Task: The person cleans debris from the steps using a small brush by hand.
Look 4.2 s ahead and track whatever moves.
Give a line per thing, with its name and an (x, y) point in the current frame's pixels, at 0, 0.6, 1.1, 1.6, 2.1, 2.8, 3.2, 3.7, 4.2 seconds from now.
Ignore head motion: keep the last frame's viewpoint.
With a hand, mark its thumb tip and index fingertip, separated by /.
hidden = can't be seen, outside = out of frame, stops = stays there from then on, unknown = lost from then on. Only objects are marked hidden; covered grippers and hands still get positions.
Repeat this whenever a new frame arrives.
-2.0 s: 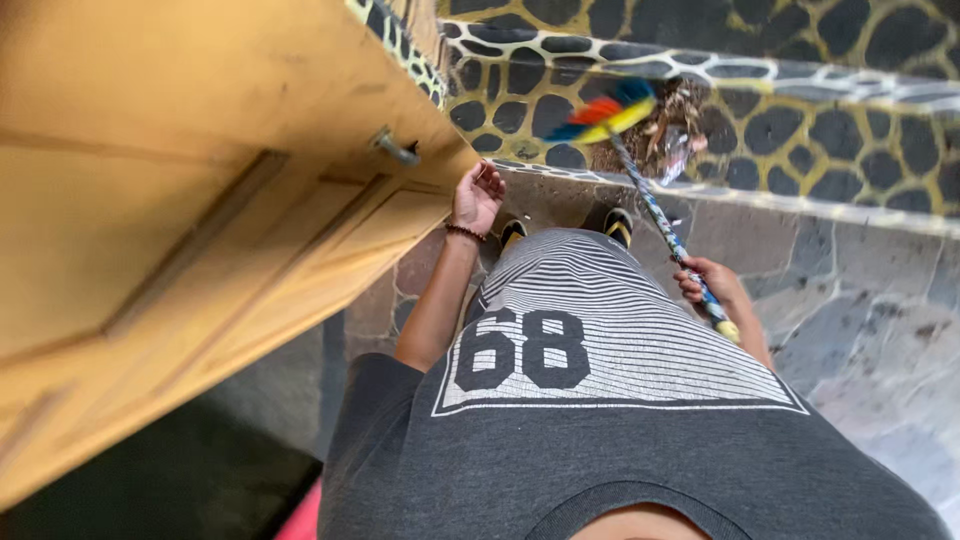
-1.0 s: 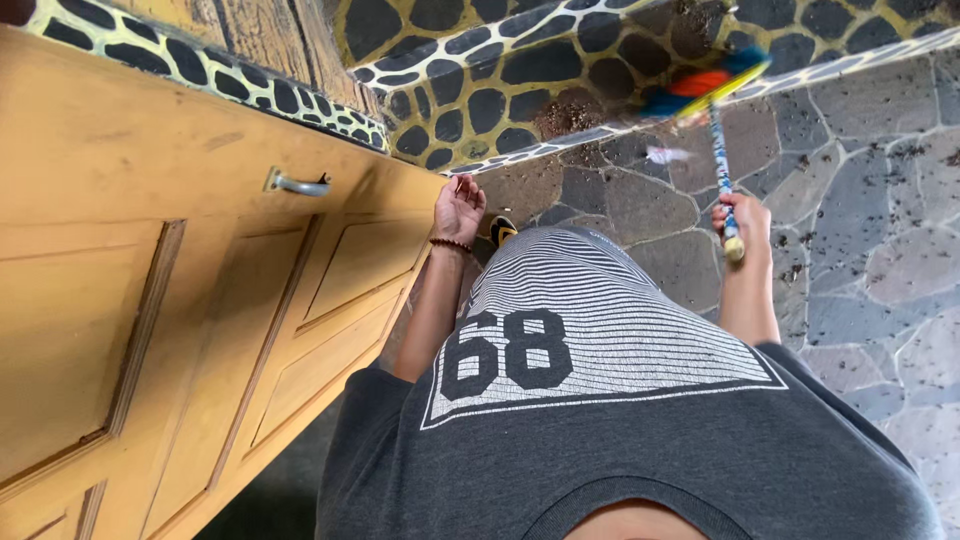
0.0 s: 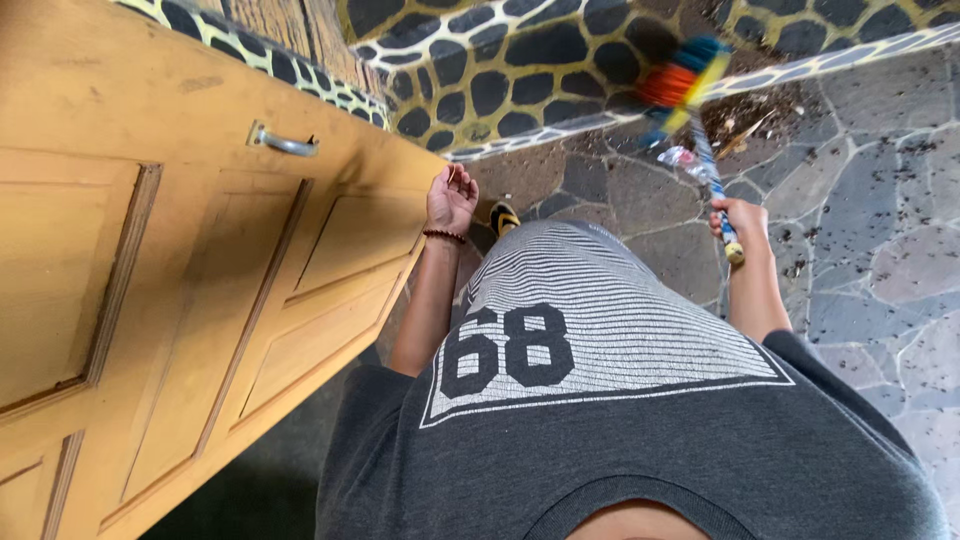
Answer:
multicolored broom with patterned handle: (702, 147) (623, 163) (543, 159) (569, 159) (720, 138) (736, 174) (628, 173) (613, 162) (524, 131)
left hand: (443, 169)/(450, 169) (473, 149)/(480, 152) (454, 165)/(463, 164) (446, 170)/(455, 170) (472, 167)/(480, 167) (467, 189)/(475, 189) (436, 186)/(442, 184) (414, 207)/(420, 206) (424, 175)/(430, 174)
right hand: (711, 200)/(709, 206) (659, 227)/(655, 235) (596, 201)/(598, 209) (605, 186)/(604, 195) (708, 207)/(706, 210) (731, 229)/(732, 231) (661, 240)/(655, 238) (633, 210)/(631, 213) (588, 203)/(591, 204)

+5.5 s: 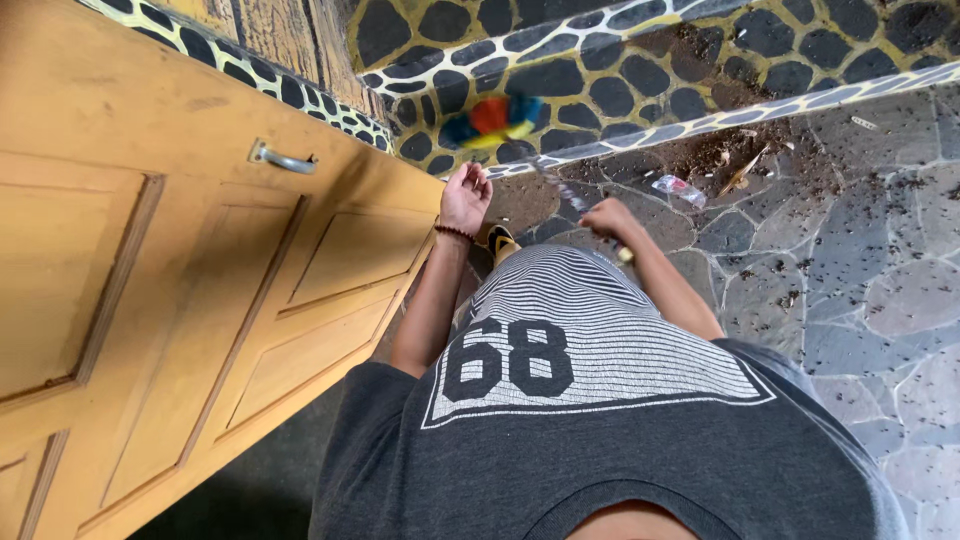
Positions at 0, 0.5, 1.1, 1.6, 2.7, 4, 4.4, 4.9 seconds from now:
multicolored broom with patterned handle: (546, 174) (756, 173) (720, 207) (658, 142) (656, 78) (792, 69) (829, 65) (739, 92)
left hand: (462, 166)/(469, 167) (470, 207)/(479, 208) (548, 162)/(553, 162) (580, 90)/(585, 92) outside (600, 27)/(605, 29) (626, 9)/(631, 12) outside/(647, 2)
right hand: (581, 224)/(587, 228) (725, 237)/(727, 245) (706, 261)/(706, 265) (680, 231)/(680, 236) (681, 148)/(685, 156) (779, 163)/(778, 175) (787, 146)/(783, 164) (736, 164)/(737, 176)

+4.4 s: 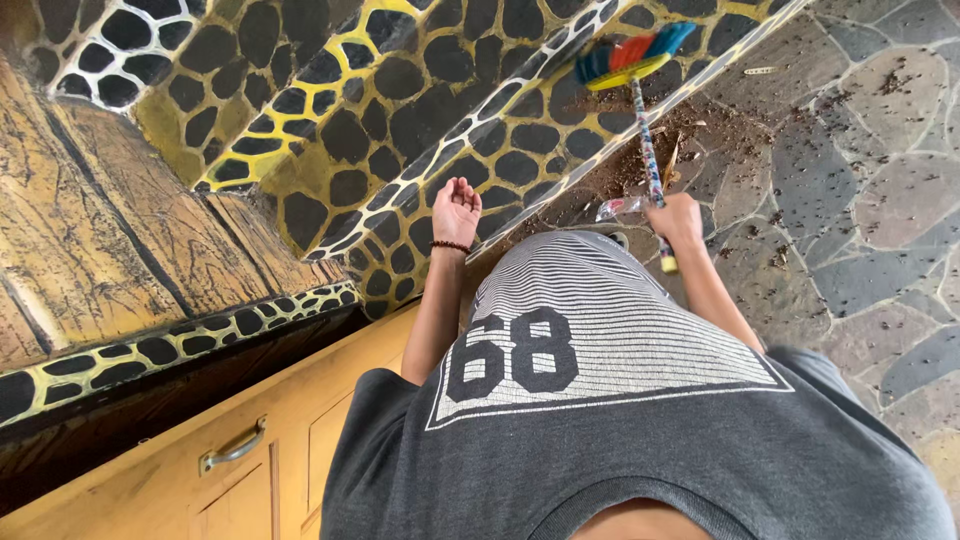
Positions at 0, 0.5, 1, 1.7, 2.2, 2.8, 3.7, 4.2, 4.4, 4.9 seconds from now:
multicolored broom with patterned handle: (643, 132) (587, 177) (722, 181) (671, 199) (708, 180) (622, 184) (658, 109) (698, 116) (628, 116) (738, 132)
left hand: (448, 183)/(454, 183) (458, 168)/(463, 168) (436, 195)/(441, 194) (438, 183)/(443, 183) (440, 179)/(446, 179) (434, 189)/(440, 188) (431, 197)/(436, 197) (438, 189)/(443, 188) (452, 190)/(457, 190) (443, 204)/(449, 203)
right hand: (647, 208)/(654, 222) (616, 236)/(624, 242) (701, 249)/(704, 256) (668, 260)/(670, 264) (692, 253)/(693, 259) (656, 249)/(630, 245) (659, 175)/(656, 181) (680, 183)/(680, 187) (643, 185)/(643, 188) (713, 199)/(715, 200)

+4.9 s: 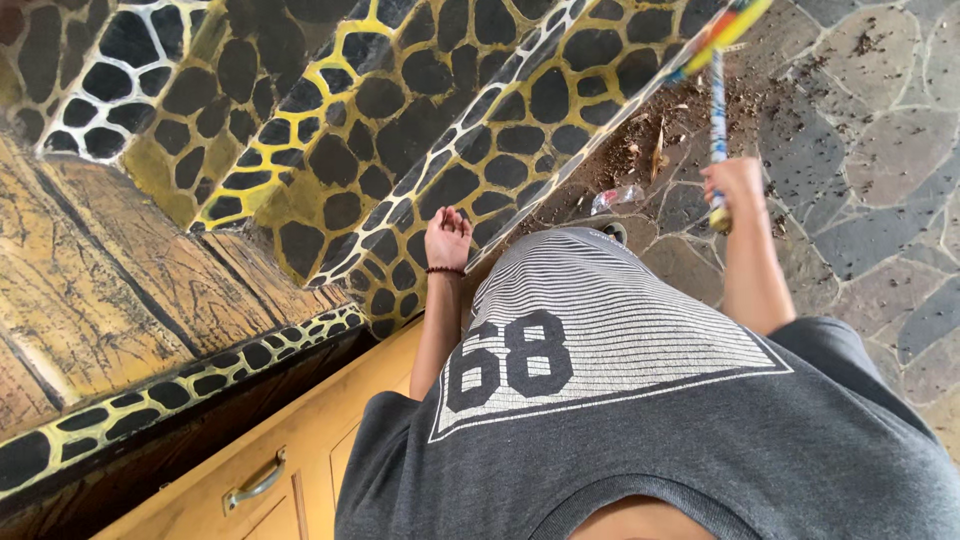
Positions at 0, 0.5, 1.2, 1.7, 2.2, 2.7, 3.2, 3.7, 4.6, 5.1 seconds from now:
multicolored broom with patterned handle: (718, 105) (645, 140) (598, 124) (647, 74) (650, 55) (651, 46) (646, 67) (667, 53) (642, 97) (646, 112)
left hand: (437, 213)/(442, 212) (439, 189)/(444, 189) (442, 192)/(447, 192) (449, 191)/(453, 190) (452, 192)/(456, 191) (462, 186)/(467, 186) (454, 184)/(460, 183) (448, 186)/(454, 185) (444, 188)/(449, 187) (465, 176)/(470, 175)
right hand: (703, 174)/(706, 175) (659, 197)/(660, 198) (621, 181)/(621, 185) (660, 157)/(658, 165) (661, 137)/(660, 141) (660, 115)/(658, 123) (668, 127)/(670, 135) (677, 132)/(675, 137) (647, 168)/(648, 172) (669, 169)/(672, 177)

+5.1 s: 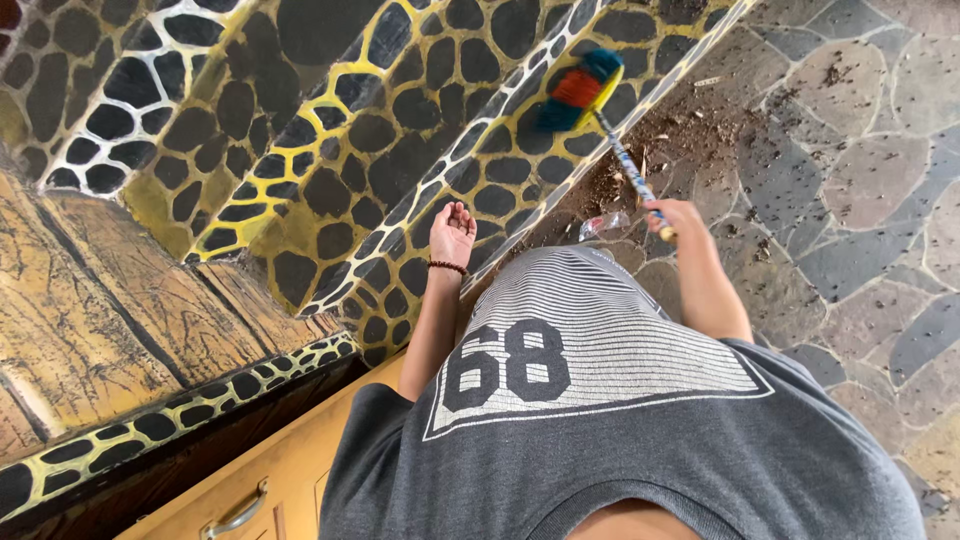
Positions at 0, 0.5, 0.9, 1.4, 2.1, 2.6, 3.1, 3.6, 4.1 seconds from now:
multicolored broom with patterned handle: (617, 147) (630, 103) (723, 101) (667, 73) outside outside outside outside outside
left hand: (446, 207)/(451, 207) (468, 194)/(475, 195) (497, 171)/(502, 171) (517, 130)/(524, 134) (502, 55)/(507, 55) (507, 44)/(513, 45) (527, 21)/(533, 20) (537, 22)/(542, 21) (544, 21)/(549, 23)
right hand: (641, 200)/(644, 207) (656, 192)/(654, 196) (723, 166)/(720, 172) (682, 150)/(678, 156) (682, 49)/(680, 59) (689, 53)/(687, 64) (712, 30)/(712, 39) (743, 19)/(744, 30) (752, 16)/(749, 27)

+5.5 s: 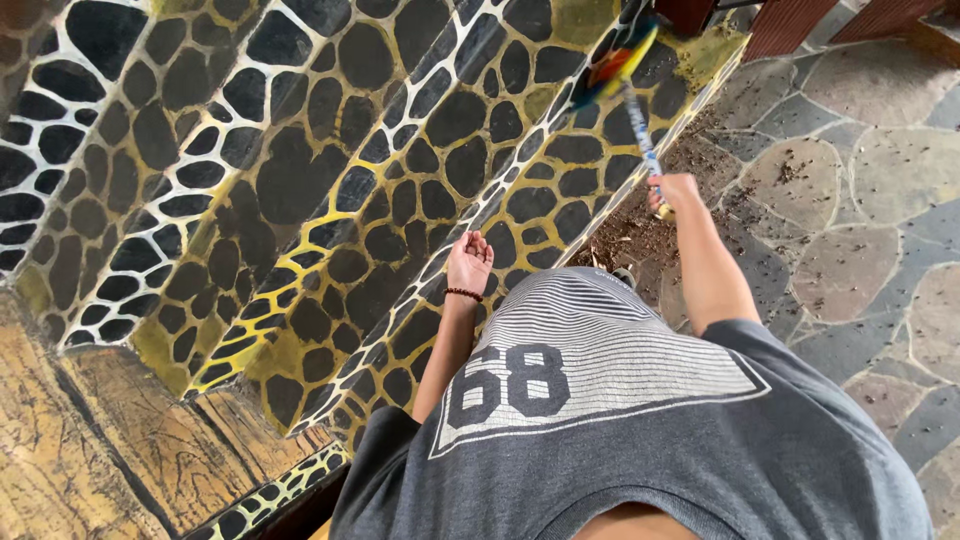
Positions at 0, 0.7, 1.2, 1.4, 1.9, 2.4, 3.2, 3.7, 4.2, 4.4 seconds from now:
multicolored broom with patterned handle: (636, 120) (700, 93) (689, 91) (679, 63) (693, 83) (767, 63) (708, 111) (805, 120) (700, 124) (667, 181)
right hand: (646, 180)/(646, 187) (699, 147)/(696, 152) (682, 148)/(679, 154) (679, 135)/(674, 142) (683, 133)/(681, 137) (742, 177)/(732, 161) (679, 224)/(676, 219) (766, 172)/(759, 171) (677, 228)/(673, 229) (667, 242)/(665, 243)

